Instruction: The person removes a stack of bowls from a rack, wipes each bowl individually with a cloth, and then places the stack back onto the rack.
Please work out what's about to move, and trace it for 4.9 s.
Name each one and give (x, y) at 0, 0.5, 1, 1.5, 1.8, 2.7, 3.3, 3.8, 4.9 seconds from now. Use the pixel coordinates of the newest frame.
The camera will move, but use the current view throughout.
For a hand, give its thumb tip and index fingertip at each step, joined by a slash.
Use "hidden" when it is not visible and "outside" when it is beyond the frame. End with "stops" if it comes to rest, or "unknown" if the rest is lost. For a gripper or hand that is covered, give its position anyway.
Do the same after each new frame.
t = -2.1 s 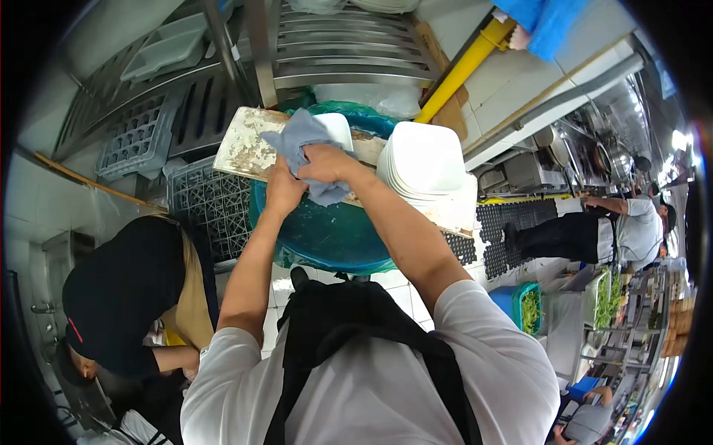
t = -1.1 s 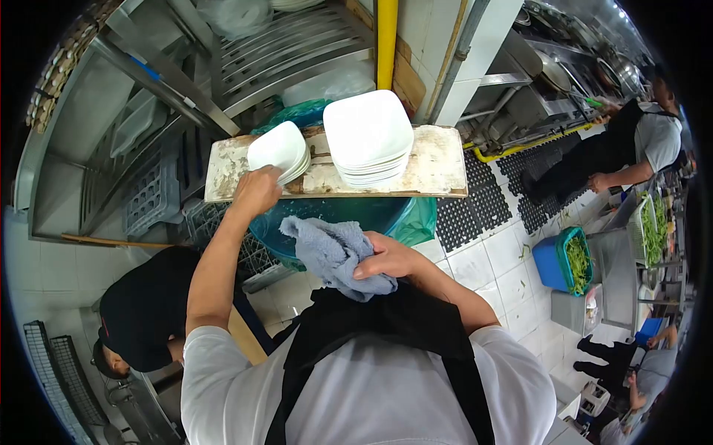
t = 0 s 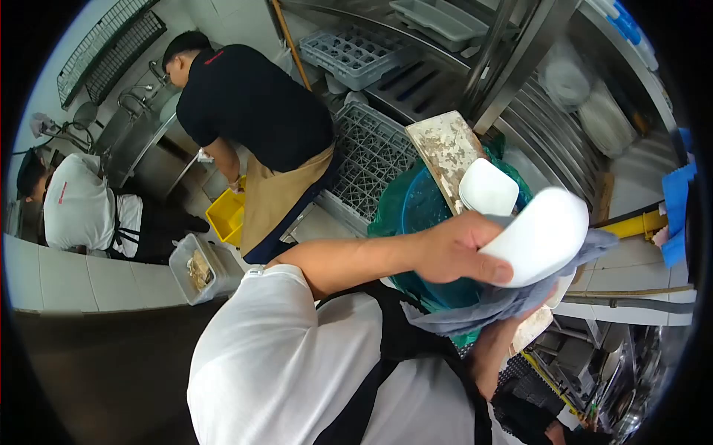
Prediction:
blue-grey cloth: (507, 300) (499, 333) (496, 350) (532, 204) (498, 181) (482, 254) (524, 220) (447, 264) (490, 270)
white square bowl: (537, 237) (563, 249) (553, 263) (553, 265) (553, 265) (553, 265) (553, 265) (553, 265) hidden
white square bowl: (488, 187) (488, 187) (488, 187) (488, 187) (475, 175) (493, 185) (516, 176) (533, 182) (554, 261)
left hand: (508, 276)/(518, 268) (553, 281)/(563, 270) (533, 293)/(546, 277) (470, 196)/(467, 154) (460, 201)/(468, 159) (466, 217)/(472, 210) (476, 216)/(490, 206) (514, 200)/(528, 189) (507, 198)/(518, 174)
right hand: (542, 268)/(539, 233) (497, 349)/(507, 312) (496, 378)/(507, 334) (547, 200)/(545, 189) (488, 175)/(511, 175) (492, 274)/(504, 249) (483, 239)/(502, 226) (458, 260)/(459, 237) (493, 295)/(507, 261)

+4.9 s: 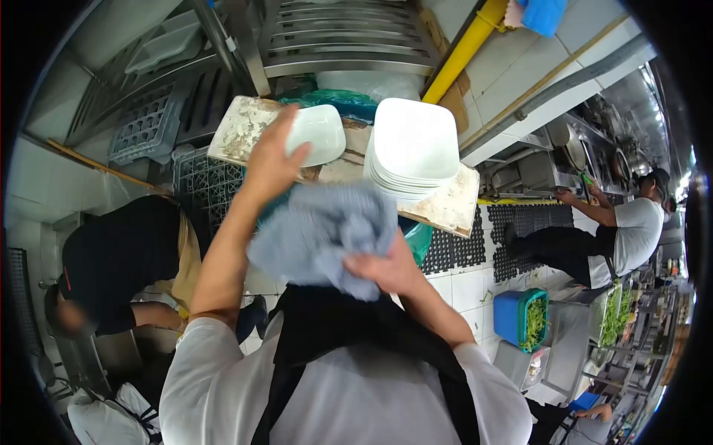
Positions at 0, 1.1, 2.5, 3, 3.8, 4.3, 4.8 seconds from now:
blue-grey cloth: (325, 236) (271, 204) (327, 211) (389, 264) (297, 135) (309, 151) (292, 209)
white square bowl: (315, 135) (313, 133) (259, 146) (431, 132) (418, 138) stops
white square bowl: hidden hidden (357, 134) (357, 134) (330, 126) (319, 123) (321, 130)
left hand: (306, 138)/(298, 107) (302, 159)/(301, 151) (222, 212)/(236, 150) (428, 175)/(430, 160) (300, 162)/(292, 128) (306, 154)/(275, 118) (308, 163)/(318, 145)
right hand: (347, 258)/(341, 206) (292, 216)/(283, 199) (323, 211)/(319, 187) (398, 266)/(386, 241) (286, 122)/(300, 96) (298, 139)/(309, 137) (318, 210)/(303, 202)

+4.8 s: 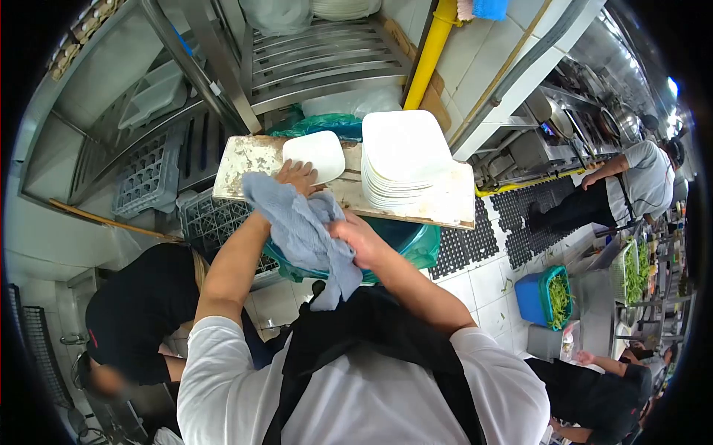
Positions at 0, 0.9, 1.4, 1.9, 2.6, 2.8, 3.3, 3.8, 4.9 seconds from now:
blue-grey cloth: (301, 231) (307, 218) hidden hidden hidden hidden hidden hidden hidden
white square bowl: (314, 156) (232, 207) (214, 207) (238, 228) (348, 268) (343, 282) (282, 306) (232, 321) (311, 299)
left hand: (308, 188)/(314, 170) (227, 228)/(228, 199) (224, 234)/(226, 214) (267, 246)/(275, 235) (369, 311)/(363, 284) (385, 322)/(364, 297) (289, 338)/(269, 323) (222, 349)/(190, 331) (283, 327)/(265, 300)
right hand: (324, 228)/(309, 223) (319, 212)/(317, 212) unknown

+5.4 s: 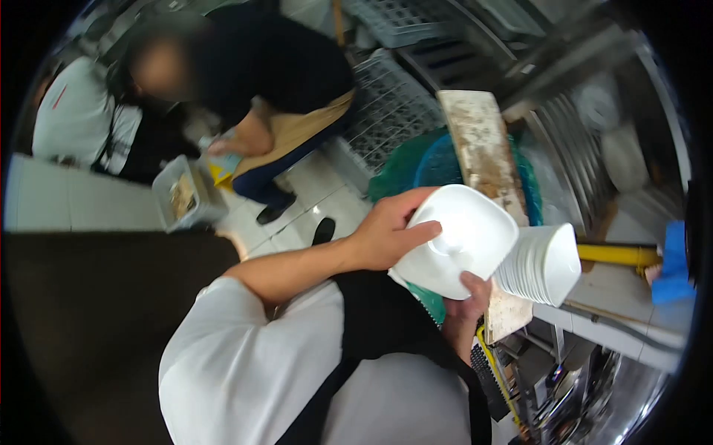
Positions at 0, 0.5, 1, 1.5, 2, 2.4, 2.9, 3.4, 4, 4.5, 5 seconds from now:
white square bowl: (457, 241) (459, 237) (449, 227) (562, 277) (569, 277) (563, 263) stops
left hand: (439, 224)/(447, 196) (442, 212)/(447, 194) (444, 204)/(448, 192) (566, 243)/(569, 230) (572, 248)/(566, 216) (553, 247)/(567, 222) (557, 245)/(567, 229) (563, 228)/(557, 225) (548, 232)/(548, 232) (431, 199)/(434, 188) (306, 113)/(308, 113)
right hand: (465, 271)/(472, 234) (465, 272)/(473, 234) (452, 261)/(471, 226) (573, 292)/(581, 275) (583, 292)/(584, 279) (567, 279)/(570, 266) (585, 274)/(583, 265) (588, 277)/(579, 261) (583, 295)/(580, 273) (569, 278)/(579, 262) (566, 279)/(578, 262)

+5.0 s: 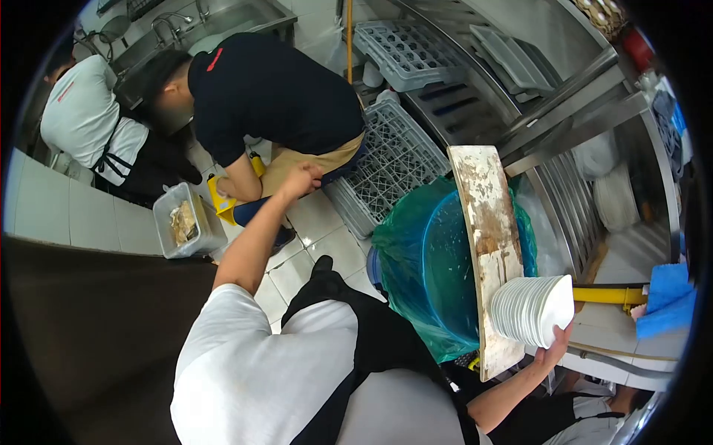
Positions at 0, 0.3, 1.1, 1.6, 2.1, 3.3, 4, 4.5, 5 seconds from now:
left hand: (320, 167)/(322, 166) (313, 143)/(315, 147) (350, 205)/(353, 206) (516, 232)/(520, 231) (473, 308)/(475, 304) (289, 268)/(288, 264) (488, 234)/(484, 237) (548, 263)/(537, 268) (541, 272)/(537, 284)
right hand: (556, 325)/(567, 308) (556, 326)/(567, 308) (556, 325)/(566, 307) (556, 325)/(567, 307) (556, 324)/(567, 307) (556, 325)/(567, 309) (557, 326)/(564, 311) (565, 328)/(558, 312) (543, 317)/(535, 302)

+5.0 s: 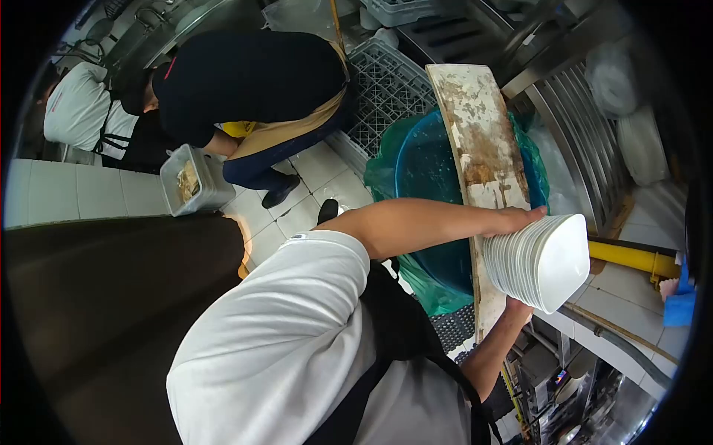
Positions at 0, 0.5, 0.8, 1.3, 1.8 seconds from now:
white square bowl: (563, 261) (550, 287) (501, 303) (368, 287) (310, 279)
tall stack of white bowls: (536, 261) (525, 280) (482, 293) (373, 280) (329, 270)
left hand: (545, 209)/(543, 226) (525, 216)/(517, 227) (471, 214)/(469, 225) (382, 195)/(386, 229) (373, 195)/(371, 233)
right hand: (552, 271)/(544, 251) (543, 282)/(538, 261) (501, 294)/(499, 273) (396, 294)/(402, 275) (392, 294)/(391, 262)

